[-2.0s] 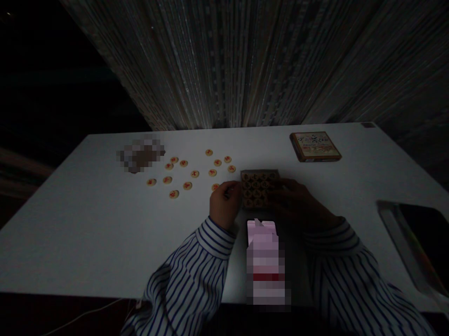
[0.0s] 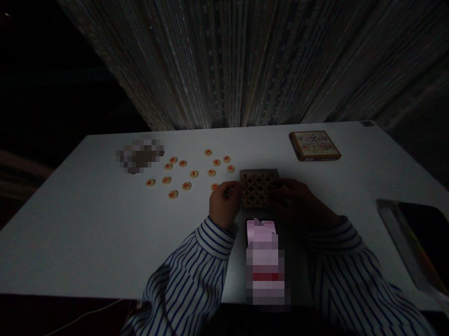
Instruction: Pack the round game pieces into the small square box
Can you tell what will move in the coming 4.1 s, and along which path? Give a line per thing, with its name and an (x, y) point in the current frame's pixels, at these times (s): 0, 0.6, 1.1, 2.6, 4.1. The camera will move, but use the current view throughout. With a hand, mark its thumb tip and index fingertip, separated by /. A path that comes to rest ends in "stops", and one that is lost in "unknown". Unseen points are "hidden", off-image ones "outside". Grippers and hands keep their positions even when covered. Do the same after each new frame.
right hand: (271, 203)/(268, 195) (270, 203)/(267, 198) (276, 202)/(273, 194) (289, 188)/(282, 180) (284, 189)/(275, 183)

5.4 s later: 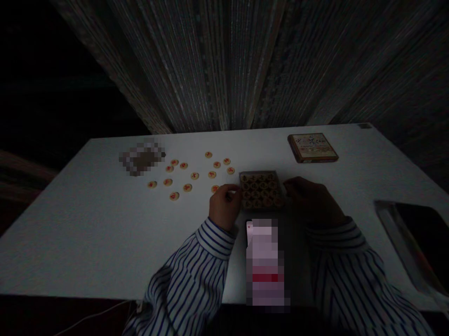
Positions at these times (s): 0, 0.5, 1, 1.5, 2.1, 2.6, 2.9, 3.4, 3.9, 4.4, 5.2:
round wooden game piece with red character: (231, 171) (231, 171) (231, 171) (231, 171) (231, 171) (231, 171) (231, 171) (231, 171) (231, 171) (231, 171) (228, 158)
left hand: (238, 191)/(239, 190) (236, 191)/(237, 186) (237, 190)/(237, 185) (237, 189)/(237, 185) (235, 191)/(236, 187) (230, 193)/(230, 189) (219, 186)/(220, 181) (226, 169)/(230, 162) (230, 170)/(236, 163) (229, 172)/(234, 164) (228, 162)/(229, 151)
right hand: (287, 187)/(283, 188) (286, 186)/(283, 187) (287, 186)/(284, 188) (289, 183)/(285, 185) (289, 182)/(284, 184) (288, 182)/(282, 184) (282, 176)/(277, 178) (266, 159)/(261, 164) stops

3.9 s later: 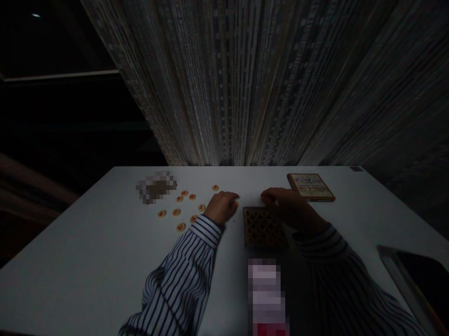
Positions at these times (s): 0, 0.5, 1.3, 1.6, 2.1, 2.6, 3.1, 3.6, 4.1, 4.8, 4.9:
round wooden game piece with red character: (236, 203) (236, 203) (234, 194) (233, 194) (242, 212) (256, 218) hidden hidden hidden hidden hidden
left hand: (236, 205)/(240, 198) (234, 206)/(239, 198) (234, 197)/(235, 187) (233, 198)/(233, 187) (244, 218)/(242, 204) (256, 223)/(255, 208) (260, 231)/(260, 218) (251, 228)/(257, 224) (253, 227)/(257, 224) (247, 224)/(250, 222) (245, 224)/(249, 222)
right hand: (265, 199)/(262, 203) (265, 200)/(262, 201) (267, 199)/(264, 200) (269, 198)/(265, 198) (267, 206)/(262, 207) (273, 219)/(272, 219) (265, 228)/(261, 223) (267, 231)/(260, 226) (263, 233)/(257, 226) (259, 237)/(255, 229) (258, 237)/(256, 230)

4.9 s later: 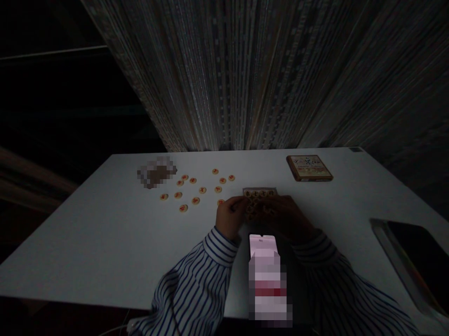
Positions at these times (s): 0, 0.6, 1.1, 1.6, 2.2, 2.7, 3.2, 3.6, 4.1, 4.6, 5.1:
left hand: (245, 201)/(249, 200) (241, 201)/(243, 199) (240, 200)/(242, 199) (239, 200)/(242, 199) (240, 200)/(242, 199) (240, 200)/(242, 199) (240, 200)/(242, 199) (243, 204)/(243, 198) (246, 210)/(245, 199) stops
right hand: (258, 213)/(256, 207) (259, 216)/(258, 215) (259, 219)/(257, 215) (259, 219)/(257, 216) (258, 219)/(256, 216) (258, 219)/(256, 217) (259, 219)/(257, 214) (285, 200)/(281, 196) (282, 203)/(278, 200) stops

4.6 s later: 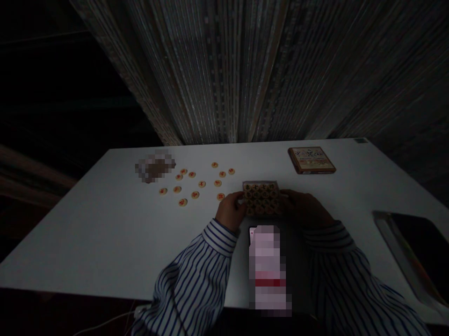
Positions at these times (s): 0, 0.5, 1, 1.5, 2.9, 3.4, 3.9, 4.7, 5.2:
round wooden game piece with red character: (196, 195) (196, 195) (196, 195) (196, 195) (194, 196) (195, 194) (203, 198) (237, 199) hidden
left hand: (243, 205)/(244, 193) (243, 205)/(244, 194) (241, 199)/(242, 195) (214, 201)/(215, 198) (194, 198)/(194, 190) (195, 196)/(192, 186) (206, 200)/(201, 192) (237, 202)/(235, 192) (250, 201)/(250, 193)
right hand: (281, 197)/(277, 194) (281, 196)/(277, 194) (287, 188)/(284, 190) (272, 186)/(271, 189) (218, 201)/(220, 202) (223, 201)/(222, 199) (242, 195)/(241, 196) (264, 194)/(260, 193) (265, 195)/(261, 194)

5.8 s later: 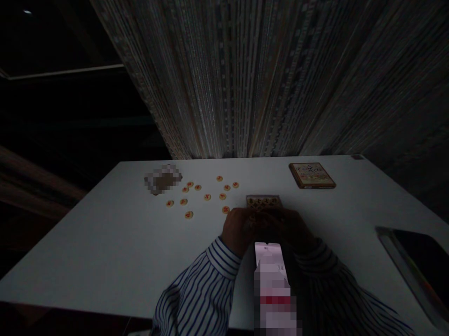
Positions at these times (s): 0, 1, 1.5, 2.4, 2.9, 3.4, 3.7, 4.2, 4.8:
left hand: (257, 220)/(256, 211) (251, 214)/(252, 212) (243, 213)/(244, 210) stops
right hand: (263, 214)/(256, 214) (258, 222)/(252, 211) (256, 222)/(254, 221) (254, 226)/(253, 223) (253, 227)/(252, 225) (253, 227)/(252, 225) (253, 226)/(252, 224) (253, 228)/(251, 225) (268, 219)/(265, 215)

